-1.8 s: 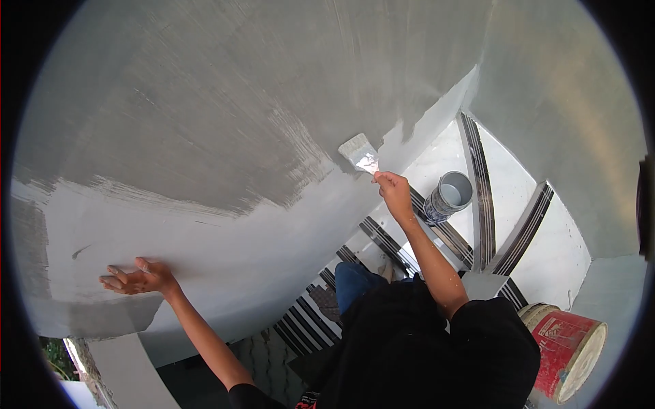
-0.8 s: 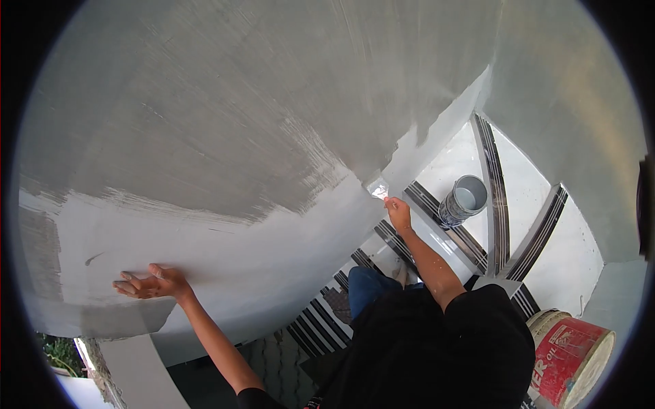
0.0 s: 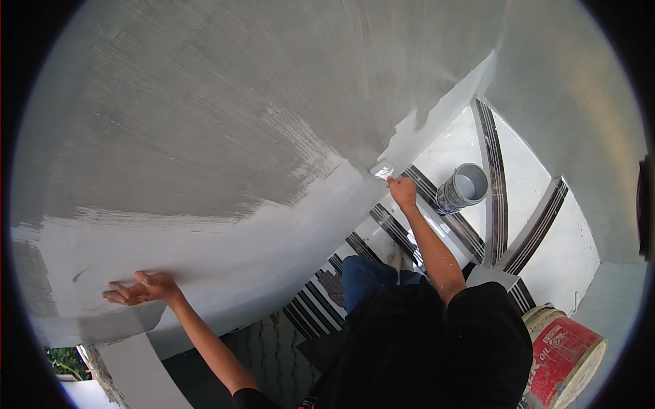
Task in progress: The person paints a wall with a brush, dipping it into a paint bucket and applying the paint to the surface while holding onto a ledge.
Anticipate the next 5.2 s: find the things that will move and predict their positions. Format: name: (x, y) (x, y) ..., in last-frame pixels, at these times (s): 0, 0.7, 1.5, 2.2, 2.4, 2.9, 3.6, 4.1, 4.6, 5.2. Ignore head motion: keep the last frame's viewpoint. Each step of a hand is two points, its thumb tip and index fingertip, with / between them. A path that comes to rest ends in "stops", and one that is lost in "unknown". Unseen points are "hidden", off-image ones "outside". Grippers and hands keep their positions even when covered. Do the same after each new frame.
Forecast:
wide paintbrush: (383, 172) (384, 178) (392, 153) (402, 139) (403, 125) (401, 180) (351, 147) (367, 190) (343, 168) (356, 205)
right hand: (389, 178)/(391, 187) (390, 185)/(389, 195) (401, 161)/(397, 173) (413, 148)/(410, 163) (416, 140)/(409, 155) (404, 184)/(406, 192) (369, 168)/(359, 180) (377, 199)/(377, 208) (355, 181)/(351, 192) (364, 211)/(363, 219)

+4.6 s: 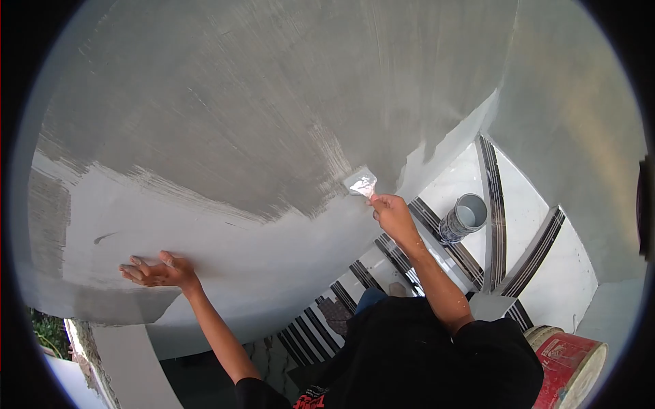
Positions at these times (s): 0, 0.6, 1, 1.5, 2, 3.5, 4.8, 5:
wide paintbrush: (363, 185) (367, 225) (349, 191) (342, 169) (356, 199) (335, 156) (350, 206) (371, 232)
right hand: (373, 196)/(368, 207) (375, 230)/(373, 238) (357, 202)/(354, 211) (353, 190)/(348, 200) (364, 210)/(363, 218) (357, 181)/(349, 197) (357, 217)/(360, 230) (376, 239)/(381, 246)

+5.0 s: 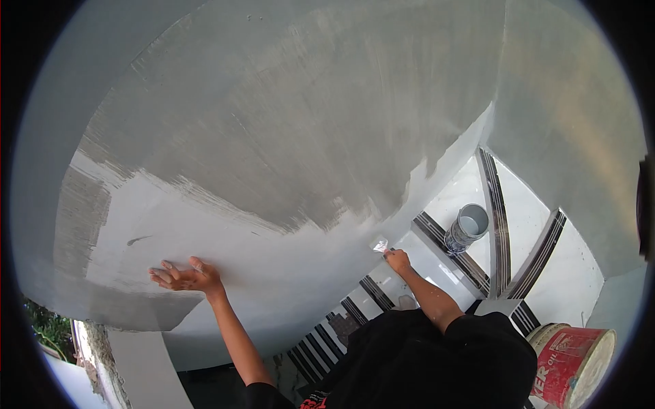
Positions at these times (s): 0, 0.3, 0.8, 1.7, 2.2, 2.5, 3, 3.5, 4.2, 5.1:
wide paintbrush: (380, 244) (379, 222) (386, 230) (476, 217) (467, 222) (475, 224) (476, 228) (421, 226) (382, 235) (365, 201)
right hand: (384, 250)/(390, 257) (383, 229)/(390, 235) (388, 235)/(391, 241) (482, 219)/(485, 220) (473, 219)/(476, 220) (484, 225)/(486, 231) (484, 238)/(480, 242) (433, 235)/(428, 238) (390, 239)/(388, 241) (381, 216)/(379, 221)

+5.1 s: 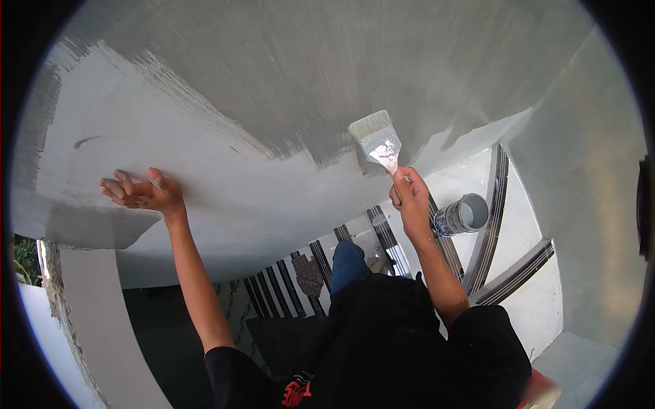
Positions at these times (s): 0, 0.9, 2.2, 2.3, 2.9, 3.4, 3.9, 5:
wide paintbrush: (382, 148) (381, 199) (377, 186) (376, 180) (389, 179) (402, 141) (412, 124) (368, 155)
right hand: (395, 172)/(390, 176) (386, 207)/(382, 216) (381, 193)/(379, 202) (380, 188)/(377, 197) (394, 185)/(392, 192) (412, 157)/(401, 164) (432, 158)/(414, 163) (377, 171)/(366, 177)

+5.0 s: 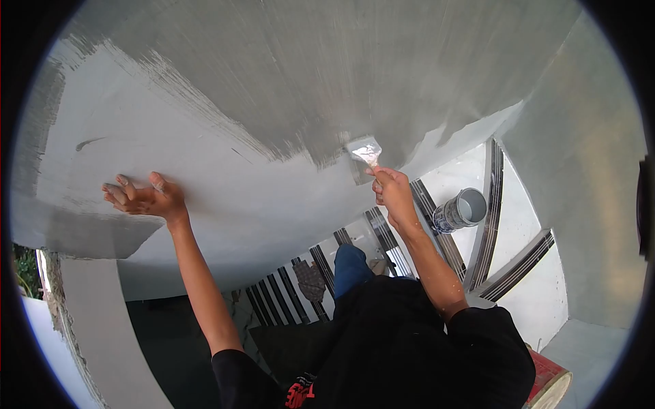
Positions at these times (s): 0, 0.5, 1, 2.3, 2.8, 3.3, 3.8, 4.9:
wide paintbrush: (366, 152) (375, 90) (369, 185) (389, 189) (393, 181) (402, 185) (405, 175) (417, 161)
right hand: (376, 167)/(365, 174) (390, 128)/(374, 135) (376, 199)/(372, 207) (393, 196)/(392, 199) (399, 188)/(398, 190) (407, 191)/(406, 194) (412, 183)/(412, 188) (424, 168)/(423, 172)

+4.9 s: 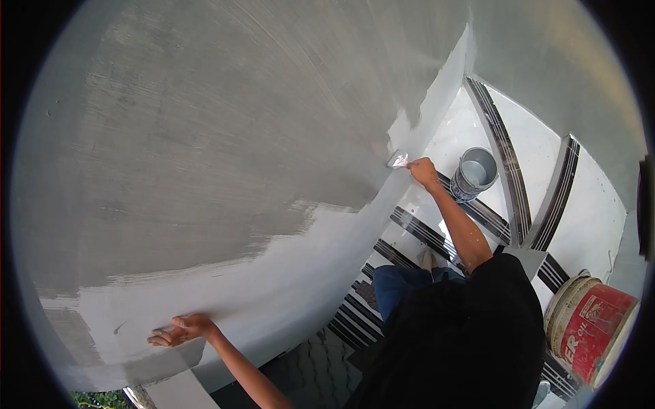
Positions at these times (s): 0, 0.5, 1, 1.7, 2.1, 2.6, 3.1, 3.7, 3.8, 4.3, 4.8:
wide paintbrush: (398, 160) (399, 151) (414, 170) (400, 144) (412, 165) (399, 131) (408, 166) (361, 83) (333, 37) (348, 103) (373, 147)
right hand: (407, 163)/(410, 167) (409, 159)/(407, 170) (418, 171)/(423, 177) (411, 155)/(408, 163) (418, 167)/(423, 171) (409, 139)/(413, 154) (411, 170)/(420, 178) (381, 90)/(395, 106) (364, 47)/(377, 73) (367, 116)/(365, 131) (384, 148)/(391, 159)

